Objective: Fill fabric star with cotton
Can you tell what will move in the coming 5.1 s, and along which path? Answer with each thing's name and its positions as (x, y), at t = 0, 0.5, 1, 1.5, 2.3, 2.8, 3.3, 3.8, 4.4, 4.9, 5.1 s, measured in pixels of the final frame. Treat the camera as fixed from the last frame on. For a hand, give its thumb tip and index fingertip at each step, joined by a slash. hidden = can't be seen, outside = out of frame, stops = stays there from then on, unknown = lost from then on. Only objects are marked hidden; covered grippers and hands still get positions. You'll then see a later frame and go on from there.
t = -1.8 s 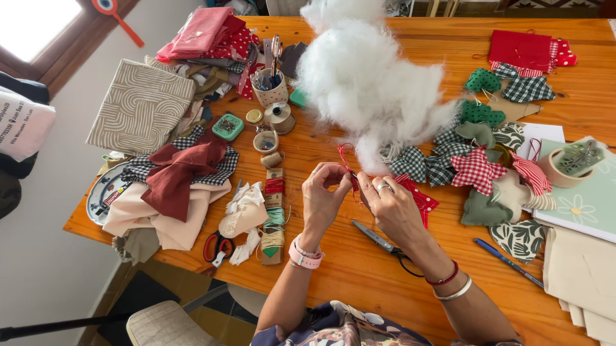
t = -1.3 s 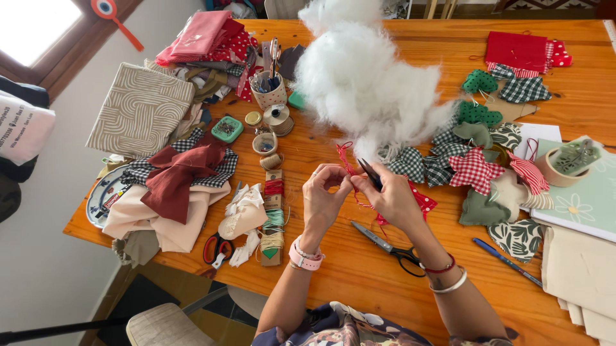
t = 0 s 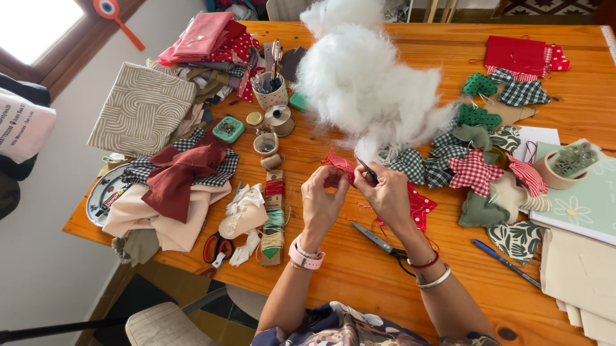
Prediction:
red polka-dot fabric star: (342, 166) (332, 167) (350, 180) (343, 183) (368, 168) (354, 159) (341, 184) (371, 151) (359, 166) (351, 195) (337, 197)
black thread snips: (367, 170) (411, 188) (438, 219) stops
tuft of white cotton: hidden hidden hidden hidden hidden hidden hidden (369, 97) (402, 105) (352, 138) (339, 148)
left hand: (346, 176)/(344, 177) (332, 174)/(330, 173) (343, 174)/(342, 168) (345, 171)/(346, 167) (350, 120)/(351, 116) (351, 135)/(352, 121) (341, 167)/(337, 166) (383, 135)/(382, 130) (365, 180)/(366, 175) (351, 184)/(355, 183) (343, 180)/(343, 180)
right hand: (355, 175)/(354, 174) (408, 195)/(412, 178) (353, 178)/(343, 176) (349, 166)/(350, 168) (371, 159)/(376, 154) (358, 145)/(364, 139) (339, 141)/(334, 120) (382, 95)/(365, 87) (389, 126)/(391, 108) (363, 179)/(359, 154) (350, 187)/(355, 156)

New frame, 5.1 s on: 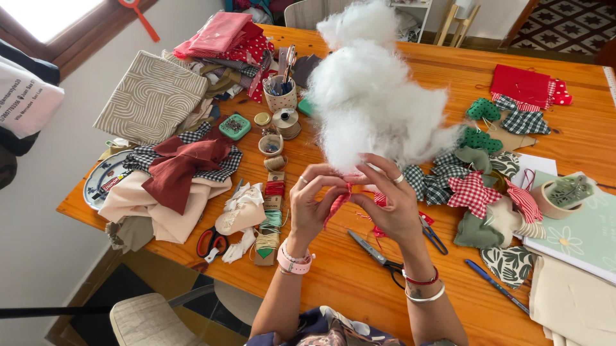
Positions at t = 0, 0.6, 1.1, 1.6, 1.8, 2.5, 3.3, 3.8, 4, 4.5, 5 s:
red polka-dot fabric star: (338, 202) (346, 197) (359, 196) (348, 199) (346, 201) (355, 198) (353, 197) (357, 197) (352, 195) (364, 194) (371, 189)
tuft of white cotton: (345, 154) (346, 159) (347, 159) (348, 159) (348, 160) (347, 164) (352, 166) (352, 166) (349, 166) (350, 171) (356, 168)
left hand: (345, 185)/(345, 185) (351, 183)/(337, 189) (347, 180)/(323, 185) (346, 175)/(346, 177) (347, 180)/(346, 176) (352, 182)/(348, 184) (346, 184)/(349, 175) (345, 184)/(340, 156) (346, 176)/(345, 176) (357, 190)/(361, 188) (350, 189)/(352, 185)
right hand: (351, 194)/(360, 163) (352, 181)/(356, 178) (361, 168)/(358, 172) (358, 172)/(357, 174) (359, 174)/(357, 175) (363, 173)/(360, 174) (367, 174)/(363, 173) (367, 170)/(364, 172) (367, 169)/(363, 172) (363, 170)/(362, 170) (369, 175)/(367, 174)

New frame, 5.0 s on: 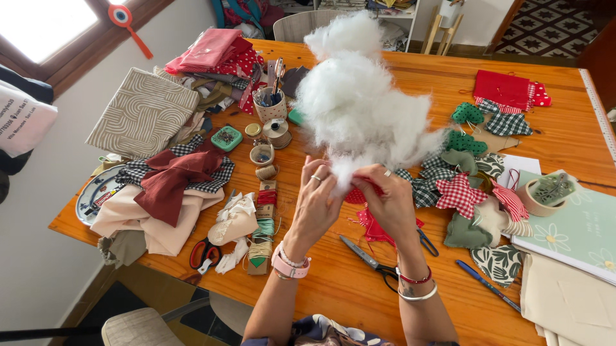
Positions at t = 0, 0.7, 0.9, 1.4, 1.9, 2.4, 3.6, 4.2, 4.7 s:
red polka-dot fabric star: (356, 193) (356, 197) (358, 199) (356, 195) (347, 204) (350, 207) (355, 206) (354, 210) (345, 200)
tuft of white cotton: (342, 173) (338, 172) (341, 176) (343, 172) (345, 175) (341, 184) (346, 184) (346, 192) (335, 179)
left hand: (337, 193)/(338, 189) (345, 179)/(312, 156) (346, 186)/(338, 180) (343, 185)/(352, 187) (352, 189)/(339, 175) (352, 195)/(335, 187) (349, 189)/(332, 183) (364, 208)/(355, 207) (346, 184)/(335, 172)

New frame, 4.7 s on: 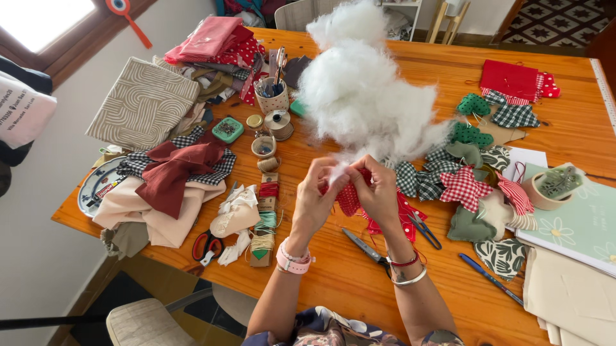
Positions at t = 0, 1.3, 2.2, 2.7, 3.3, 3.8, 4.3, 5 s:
red polka-dot fabric star: (348, 193) (349, 191) (347, 197) (346, 183) (345, 186) (346, 192) (350, 176) (341, 179)
left hand: (349, 177)/(338, 165) (346, 174)/(345, 175) (358, 205)/(343, 204) (354, 185)/(340, 174) (355, 193)/(336, 169) (357, 200)/(345, 186) (357, 191)/(340, 181) (352, 185)/(335, 173)
right hand: (347, 168)/(348, 175) (352, 163)/(352, 175) (341, 171)/(344, 177) (353, 163)/(354, 168) (347, 166)/(349, 173) (344, 163)/(343, 170) (351, 160)/(352, 173) (358, 160)/(355, 175)

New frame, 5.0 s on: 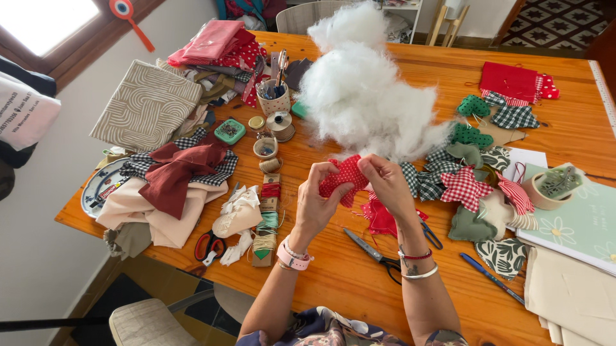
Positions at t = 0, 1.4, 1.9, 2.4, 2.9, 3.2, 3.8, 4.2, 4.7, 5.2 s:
red polka-dot fabric star: (344, 179) (334, 190) (360, 156) (371, 161) (361, 165) (352, 184) (343, 185) (350, 186) (354, 186) (356, 185)
tuft of white cotton: hidden hidden (366, 123) (367, 113) (399, 116) (352, 132) (342, 148) (343, 150) (341, 157) (342, 161)
left hand: (354, 185)/(337, 173) (329, 170)/(327, 165) (363, 139)/(360, 133) (381, 146)/(382, 144) (363, 162)/(365, 155) (350, 170)/(345, 155) (339, 164)/(342, 162) (340, 166)/(339, 168) (345, 173)/(335, 166) (345, 172)/(351, 170)
right hand: (360, 161)/(357, 175) (336, 136)/(337, 112) (368, 125)/(357, 119) (373, 117)/(363, 109) (410, 125)/(403, 126) (354, 169)/(353, 139) (347, 170)/(350, 161) (347, 169)/(348, 164) (355, 164)/(353, 165) (354, 163)/(355, 167)

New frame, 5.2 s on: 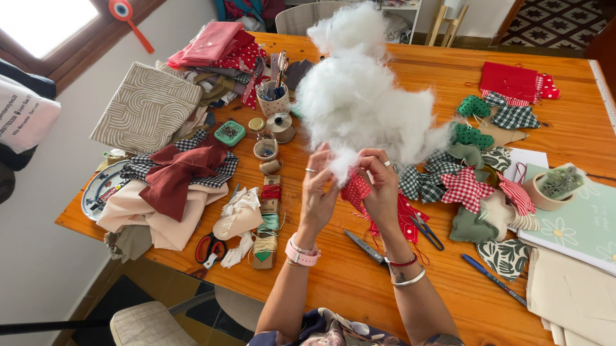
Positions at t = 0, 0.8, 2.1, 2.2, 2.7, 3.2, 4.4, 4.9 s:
red polka-dot fabric star: (355, 188) (352, 192) (359, 197) (362, 203) (352, 196) (361, 193) (355, 198) (358, 187)
tuft of white cotton: (341, 164) (336, 170) (353, 174) (352, 177) (340, 180) (351, 168) (346, 187) (346, 179)
left hand: (344, 175)/(349, 173) (344, 180)/(325, 170) (356, 182)/(350, 186) (365, 188)/(354, 204) (357, 208)/(332, 207) (356, 188)/(320, 158) (359, 207)/(356, 207) (357, 199)/(355, 202)
right hand: (353, 166)/(353, 170) (351, 168)/(350, 173) (362, 171)/(353, 172) (359, 169)/(353, 174) (350, 174)/(345, 169) (368, 160)/(363, 170) (343, 175)/(348, 183) (358, 170)/(353, 159)

